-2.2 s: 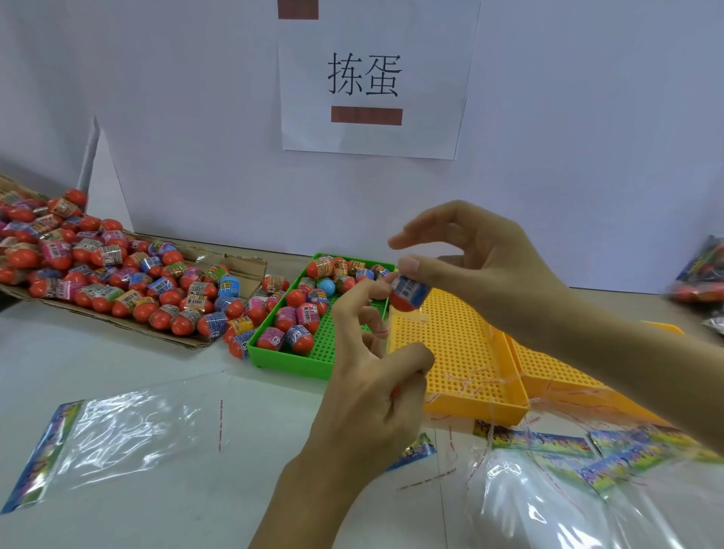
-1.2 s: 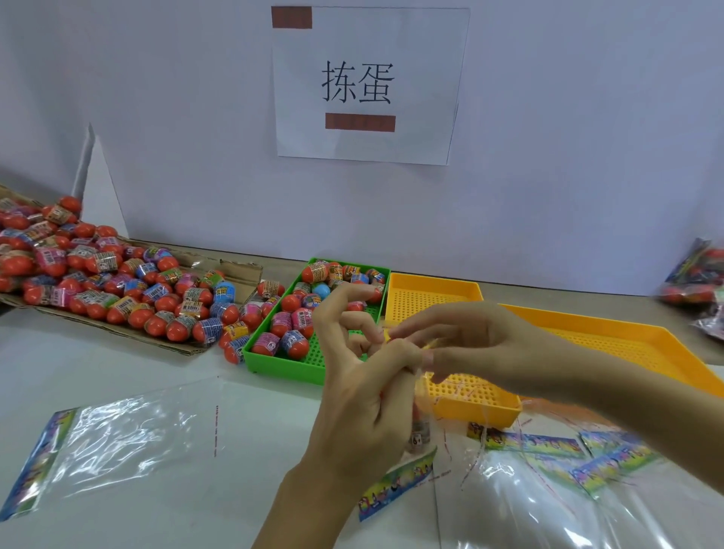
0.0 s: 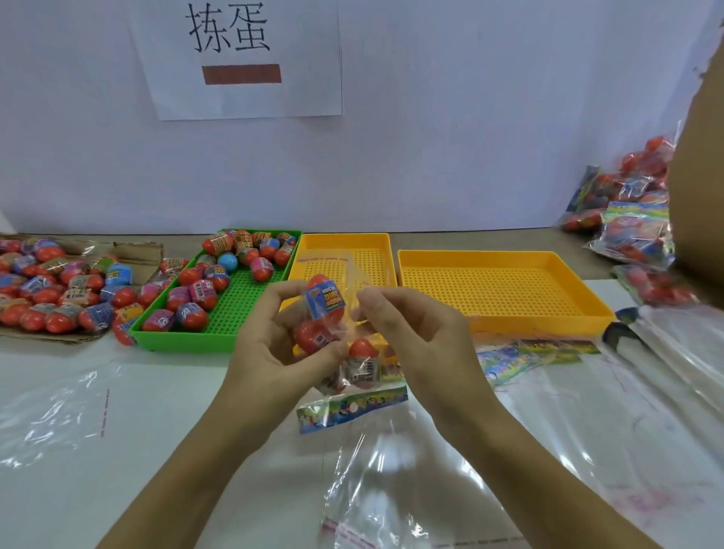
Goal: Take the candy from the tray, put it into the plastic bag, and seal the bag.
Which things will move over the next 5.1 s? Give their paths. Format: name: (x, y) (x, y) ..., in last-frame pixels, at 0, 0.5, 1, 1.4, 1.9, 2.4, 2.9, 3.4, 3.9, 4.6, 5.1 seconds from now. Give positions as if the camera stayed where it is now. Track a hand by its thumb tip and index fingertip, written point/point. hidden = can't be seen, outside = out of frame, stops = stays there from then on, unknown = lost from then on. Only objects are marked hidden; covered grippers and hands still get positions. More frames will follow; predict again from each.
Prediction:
clear bag of egg candies with colorful header: (343, 345) (346, 357) (350, 357) (341, 361) (340, 359) (340, 357) (328, 374) (344, 373) (326, 381) (341, 376) (333, 365)
red egg candy with blue label: (325, 299) (347, 318) (361, 323) (364, 331) (362, 339) (357, 331) (357, 363) hidden hidden hidden hidden
thin peel-off adhesive liner strip: hidden (350, 269) (346, 262) (331, 267) (324, 264) (336, 264) (340, 292) hidden hidden (367, 338) (353, 318)
left hand: (357, 346)/(327, 292) (331, 309)/(341, 302) (331, 302)/(351, 313) (355, 327)/(346, 311) (347, 323)/(339, 307) (287, 286)/(321, 279) (316, 295)/(344, 303) (343, 319)/(370, 325) (336, 336)/(350, 357) (339, 322)/(349, 344) (339, 322)/(356, 318)
right hand: (362, 289)/(352, 290) (385, 282)/(355, 311) (391, 292)/(365, 300) (384, 295)/(359, 302) (357, 305)/(345, 316) (363, 299)/(354, 324) (362, 313)/(363, 292) (359, 330)/(348, 324) (339, 353)/(336, 348) (383, 320)/(390, 321) (351, 331)/(355, 320)

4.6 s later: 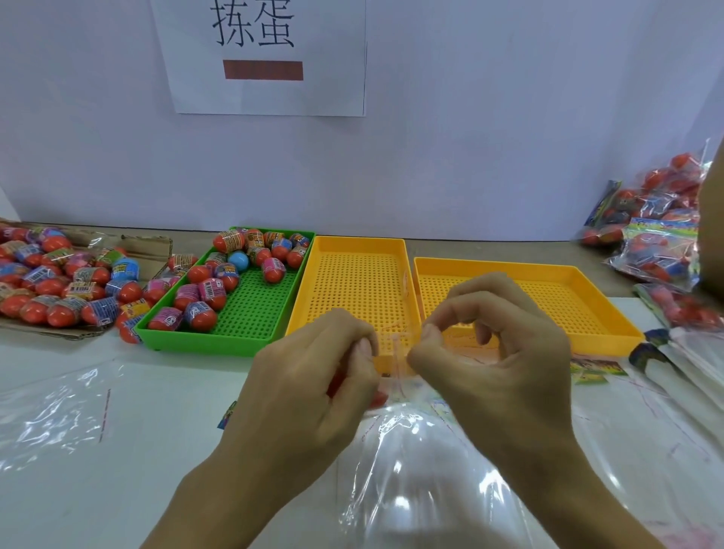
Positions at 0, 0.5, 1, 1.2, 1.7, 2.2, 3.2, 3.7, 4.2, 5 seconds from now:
clear bag of egg candies with colorful header: (368, 391) (358, 378) (360, 388) (360, 389) (360, 381) (354, 393) (310, 356) (299, 356) (360, 381) (412, 379)
red egg candy with blue label: hidden hidden hidden hidden hidden hidden (339, 348) (317, 344) (383, 356) (421, 339)
thin peel-off adhesive liner strip: (396, 351) (381, 328) (392, 339) (395, 345) (382, 330) (378, 345) (431, 285) (428, 336) hidden hidden
left hand: (368, 331)/(375, 356) (368, 331)/(383, 328) (372, 346)/(384, 349) (365, 338)/(377, 348) (360, 326)/(376, 317) (371, 341)/(379, 351) (246, 269)/(277, 280) (228, 275)/(256, 283) (292, 296)/(318, 304) (376, 331)/(375, 312)
right hand: (414, 331)/(421, 333) (380, 342)/(383, 330) (395, 338)/(402, 340) (413, 339)/(420, 341) (392, 339)/(401, 335) (387, 345)/(390, 341) (486, 282)/(490, 286) (449, 345)/(454, 361) (417, 300)/(444, 339) (441, 285)/(425, 313)

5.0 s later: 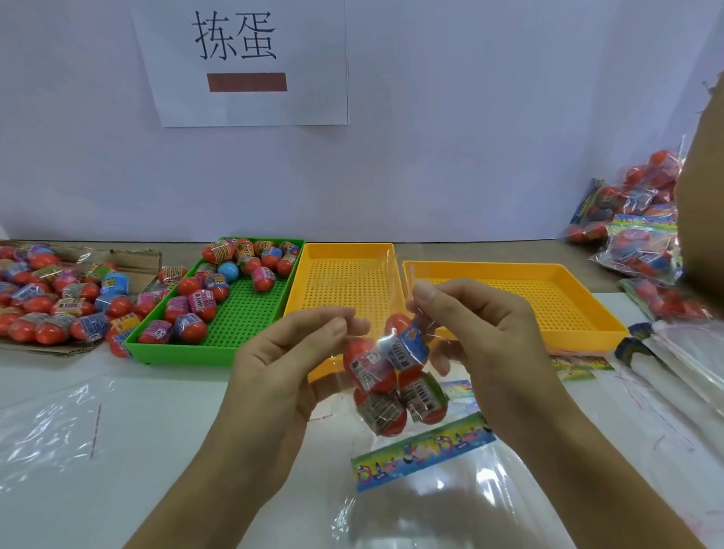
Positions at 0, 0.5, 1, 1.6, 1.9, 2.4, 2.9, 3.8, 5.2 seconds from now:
clear bag of egg candies with colorful header: (396, 383) (365, 388) (364, 386) (357, 388) (370, 387) (358, 388) (364, 367) hidden hidden
red egg candy with blue label: (404, 343) (389, 349) (394, 342) (386, 346) (394, 344) (391, 349) (396, 327) hidden hidden
left hand: (360, 336)/(360, 318) (315, 312)/(343, 307) (323, 327)/(346, 295) (296, 336)/(323, 355) (355, 351)/(342, 335) (358, 371)/(338, 333) (335, 326)/(331, 276) (418, 431)/(412, 447) (373, 358)/(364, 323)
right hand: (422, 289)/(408, 317) (413, 298)/(375, 308) (411, 317)/(403, 297) (417, 324)/(417, 343) (431, 315)/(415, 325) (394, 318)/(377, 326) (435, 296)/(367, 305) (548, 212)/(570, 208) (444, 346)/(413, 370)

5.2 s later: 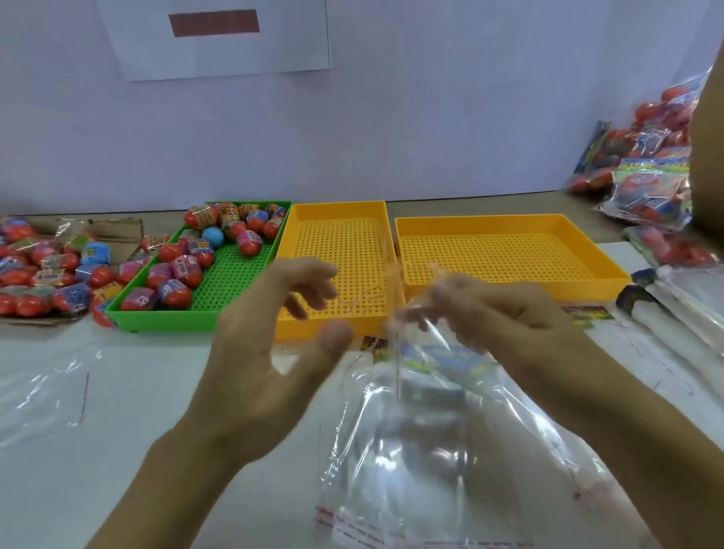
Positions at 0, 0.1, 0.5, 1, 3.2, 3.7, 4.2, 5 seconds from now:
second clear bag with colorful header: (424, 345) (442, 332) (427, 397) (370, 375) hidden (348, 312) (353, 393) (273, 276)
left hand: (348, 306)/(344, 275) (392, 346)/(375, 270) (408, 344)/(408, 326) (336, 364)/(338, 356) unknown
right hand: (428, 293)/(399, 323) (459, 255)/(409, 314) (418, 274)/(385, 351) (421, 292)/(403, 291) unknown

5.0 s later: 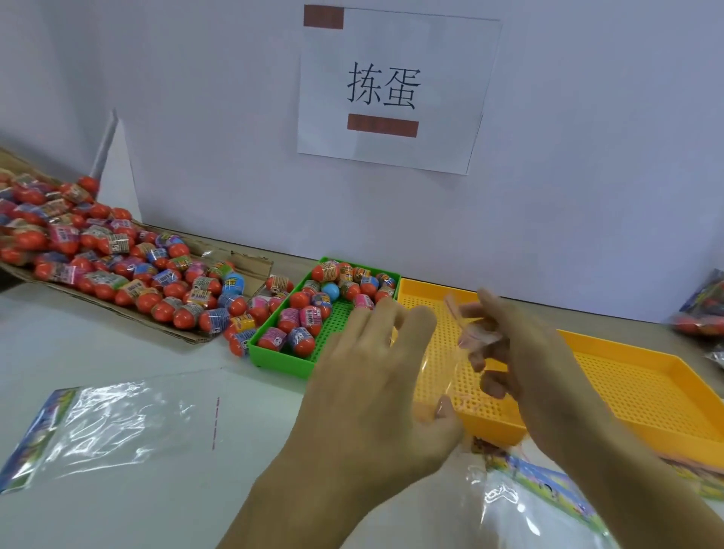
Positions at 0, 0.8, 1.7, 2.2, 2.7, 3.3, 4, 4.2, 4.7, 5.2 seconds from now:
second clear bag with colorful header: (441, 368) (304, 350) (277, 345) (277, 344) (287, 343) (278, 335) (279, 337) (271, 339) (270, 333) (273, 333)
red egg candy with dark blue label: (301, 342) (301, 342) (301, 342) (299, 317) (296, 283) hidden hidden hidden hidden hidden
red egg candy with pink and orange label: (310, 320) hidden hidden hidden hidden hidden (297, 264) (269, 293) (265, 320) (266, 323)
red egg candy with blue-purple label: (321, 304) hidden hidden hidden hidden hidden hidden hidden (340, 304) (295, 253)
left hand: (465, 411)/(440, 360) (319, 375)/(295, 335) (296, 344)/(262, 314) (295, 359)/(264, 326) (306, 365)/(278, 325) (288, 354)/(261, 324) (299, 361)/(272, 319) (292, 346)/(265, 314) (278, 343)/(254, 317) (292, 346)/(265, 313)
right hand: (469, 292)/(451, 312) (358, 295)/(362, 287) (328, 250)/(321, 261) (293, 337)/(299, 334) (290, 294)/(291, 271) (298, 331)/(298, 304) (304, 256)/(310, 242) (265, 299)/(272, 281) (319, 317)/(327, 294) (316, 238)/(302, 228)

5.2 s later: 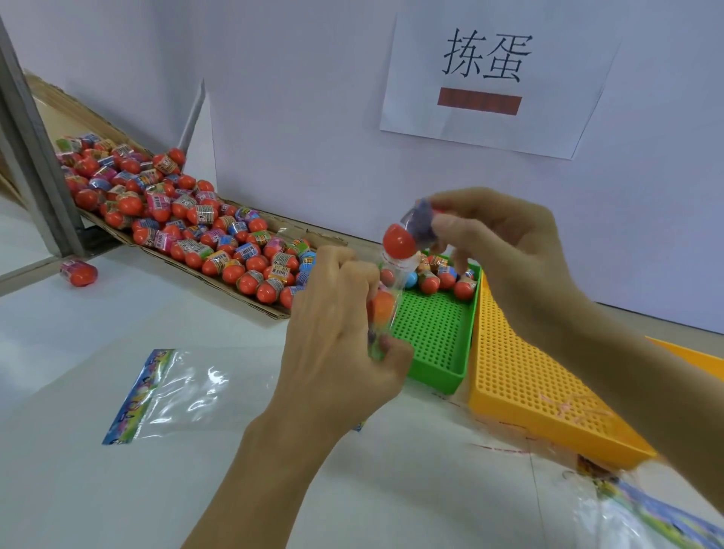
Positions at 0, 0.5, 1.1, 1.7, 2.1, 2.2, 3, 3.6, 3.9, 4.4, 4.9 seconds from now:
second clear bag with colorful header: (382, 317) (405, 334) (500, 414) (701, 495) (703, 540) outside (709, 531) (681, 514) (685, 513) (685, 529) (683, 528)
red egg candy with dark blue label: hidden hidden hidden (692, 485) (646, 494) (673, 534) (668, 524) (653, 523) (646, 523) (633, 522) (635, 520)
red egg candy with pink and orange label: (381, 306) (435, 349) (506, 406) (673, 436) (667, 453) (685, 466) (666, 459) (652, 454) (667, 463) (644, 451) (644, 453)
red egg candy with blue-purple label: (412, 231) (422, 286) (530, 369) outside outside outside outside (717, 438) (714, 437) (718, 428) (716, 431)
left hand: (395, 332)/(384, 294) (416, 332)/(408, 304) (568, 426)/(510, 319) outside/(675, 426) outside/(702, 471) outside/(713, 476) outside/(715, 455) (708, 481)/(718, 440) outside outside/(702, 444) (711, 457)/(711, 437)
right hand: (436, 216)/(421, 204) (425, 283)/(410, 267) (519, 385)/(515, 350) outside outside outside outside outside outside outside/(713, 412) outside/(709, 413)

